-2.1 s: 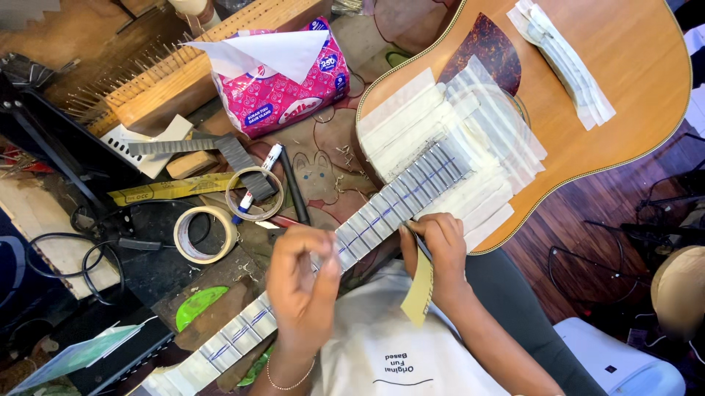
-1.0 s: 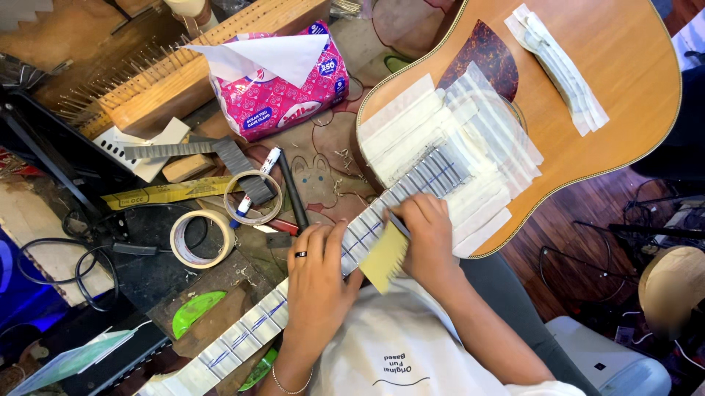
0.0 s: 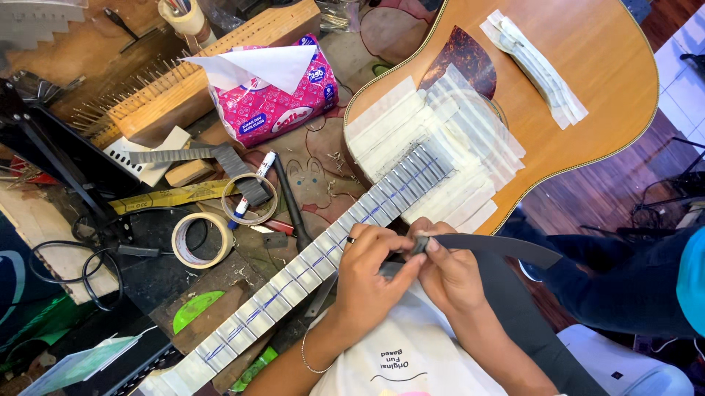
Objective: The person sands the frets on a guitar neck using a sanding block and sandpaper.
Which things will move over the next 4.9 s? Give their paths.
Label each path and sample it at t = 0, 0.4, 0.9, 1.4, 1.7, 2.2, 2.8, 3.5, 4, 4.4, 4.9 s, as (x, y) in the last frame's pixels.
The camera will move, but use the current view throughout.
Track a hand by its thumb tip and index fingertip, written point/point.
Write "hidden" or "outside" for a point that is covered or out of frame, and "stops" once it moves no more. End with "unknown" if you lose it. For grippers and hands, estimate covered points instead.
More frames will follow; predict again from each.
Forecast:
yellow-backed sandpaper strip wrapped on a small block: (483, 243) (462, 245) (466, 257) (430, 252) (426, 250) (402, 245) (418, 253) (364, 222) (363, 217) (383, 240) (375, 231)
left hand: (423, 256)/(412, 247) (413, 254)/(410, 254) (381, 269)/(363, 237) (338, 253)/(331, 235) (331, 249)/(330, 235) (331, 248)/(331, 236) (331, 249)/(331, 239) (333, 249)/(334, 239) stops
right hand: (428, 243)/(424, 240) (428, 253)/(424, 246) (407, 244)/(407, 235) (392, 224)/(394, 220) (390, 221)/(390, 218) (376, 206)/(378, 205) (384, 216)/(386, 217) (368, 196)/(372, 198) (368, 198)/(375, 202) (375, 204)/(381, 208) (379, 210)/(381, 205)

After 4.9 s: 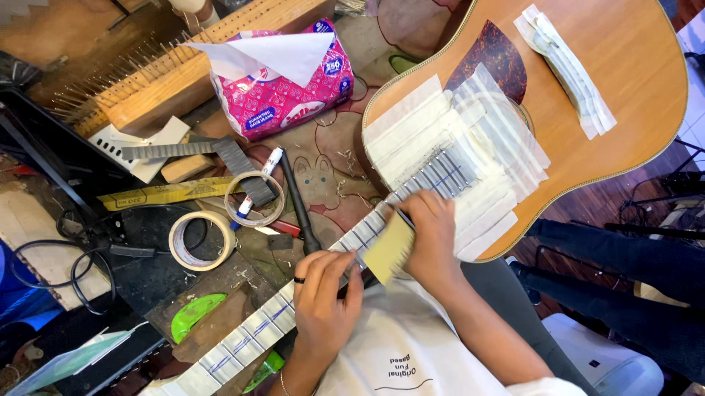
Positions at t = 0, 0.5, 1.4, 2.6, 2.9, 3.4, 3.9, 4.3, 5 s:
yellow-backed sandpaper strip wrapped on a small block: (390, 242) (382, 232) (432, 278) (416, 280) (402, 261) (403, 267) (390, 248) (420, 284) (405, 278)
left hand: (354, 265)/(353, 255) (354, 263)/(354, 255) (354, 263)/(353, 252) (375, 262)/(353, 232) (374, 266)/(355, 231) (370, 269)/(353, 232) (374, 265)/(354, 232) (377, 258)/(354, 233) (372, 266)/(354, 235)
right hand: (394, 219)/(397, 214) (385, 209)/(396, 218) (404, 230)/(409, 232) (401, 227)/(406, 227) (396, 221)/(403, 225) (397, 225)/(403, 224) (392, 218)/(399, 218) (404, 230)/(410, 230) (399, 225)/(405, 226)

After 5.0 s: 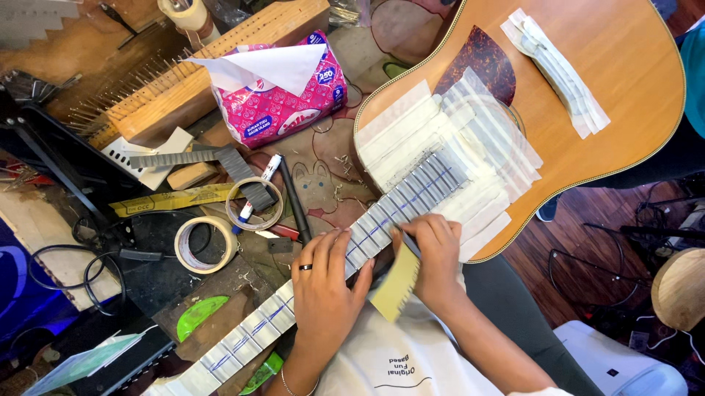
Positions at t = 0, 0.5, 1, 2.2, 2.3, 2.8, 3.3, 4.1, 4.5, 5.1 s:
yellow-backed sandpaper strip wrapped on a small block: (398, 275) (391, 266) (406, 271) (493, 287) (493, 286) (486, 276) (477, 261) (478, 261) (459, 279) (402, 282)
left hand: (366, 263)/(347, 232) (366, 262)/(347, 231) (367, 262)/(347, 232) (430, 288)/(407, 269) (427, 285)/(404, 274) (419, 280)/(394, 266) (416, 274)/(387, 263) (418, 276)/(387, 268) (390, 265)/(371, 244) (373, 235)/(368, 222)
right hand: (391, 223)/(397, 224) (393, 223)/(395, 219) (393, 223)/(399, 225) (426, 270)/(424, 269) (426, 271)/(424, 268) (414, 264)/(408, 261) (416, 259)/(408, 257) (416, 263)/(411, 261) (414, 236)/(417, 231) (400, 231)/(406, 224)

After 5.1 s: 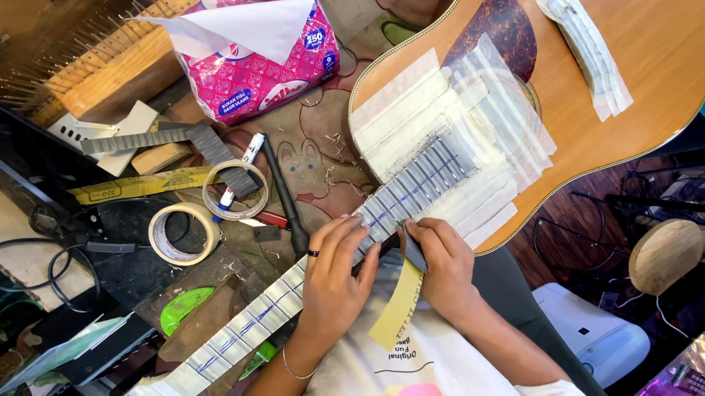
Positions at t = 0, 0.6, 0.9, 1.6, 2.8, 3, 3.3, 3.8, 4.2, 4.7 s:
yellow-backed sandpaper strip wrapped on a small block: (404, 288) (380, 282) (340, 235) (377, 277) (380, 285) (357, 256) (380, 281) (356, 248) (386, 288) (387, 285)
left hand: (375, 243)/(369, 229) (373, 249)/(366, 228) (373, 250)/(358, 226) (373, 252)/(365, 227) (381, 251)/(370, 228) (383, 262)/(365, 228) (378, 246)/(369, 226) (375, 250)/(361, 223) (379, 245)/(369, 229) (382, 252)/(372, 228)
right hand: (403, 232)/(409, 225) (399, 229)/(399, 218) (386, 210)/(385, 204) (396, 222)/(397, 222) (399, 232)/(402, 223) (397, 218)/(392, 212) (395, 229)/(400, 225) (392, 215)/(388, 210) (403, 232)/(405, 222) (403, 235)/(405, 225)

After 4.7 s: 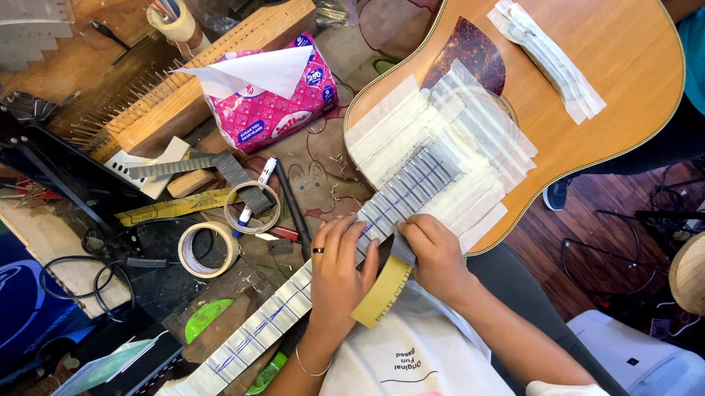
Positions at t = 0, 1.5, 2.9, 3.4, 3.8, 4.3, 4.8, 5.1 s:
yellow-backed sandpaper strip wrapped on a small block: (387, 282) (343, 240) (359, 252) (352, 249) (387, 284) (386, 284) (448, 280) (432, 282)
right hand: (399, 234)/(400, 225) (382, 213)/(383, 209) (381, 211)/(381, 211) (386, 213)/(382, 211) (397, 233)/(398, 229) (403, 237)/(400, 236) (408, 236)/(413, 233) (398, 232)/(402, 228)

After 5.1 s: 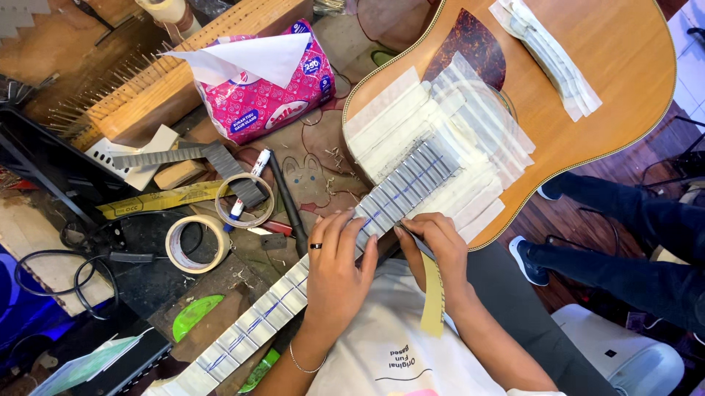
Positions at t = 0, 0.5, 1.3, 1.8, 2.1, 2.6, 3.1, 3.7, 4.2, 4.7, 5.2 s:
yellow-backed sandpaper strip wrapped on a small block: (432, 279) (397, 284) (351, 244) (414, 301) (413, 291) (348, 244) (371, 270) (365, 266) (405, 284) (453, 253) (461, 238)
left hand: (372, 236)/(363, 220) (370, 236)/(362, 220) (372, 241)/(359, 222) (371, 236)/(360, 221) (370, 238)/(359, 223) (370, 238)/(359, 221) (369, 238)/(359, 222) (365, 237)/(355, 220) (368, 236)/(356, 220) (365, 231)/(353, 217) (362, 240)/(350, 227)
right hand: (398, 229)/(402, 225) (395, 225)/(400, 224) (376, 207)/(377, 203) (407, 247)/(410, 244) (399, 233)/(403, 232) (375, 210)/(378, 206) (376, 217)/(384, 213) (378, 219)/(380, 213) (398, 237)/(405, 236) (400, 226)/(405, 227) (412, 226)/(412, 231)

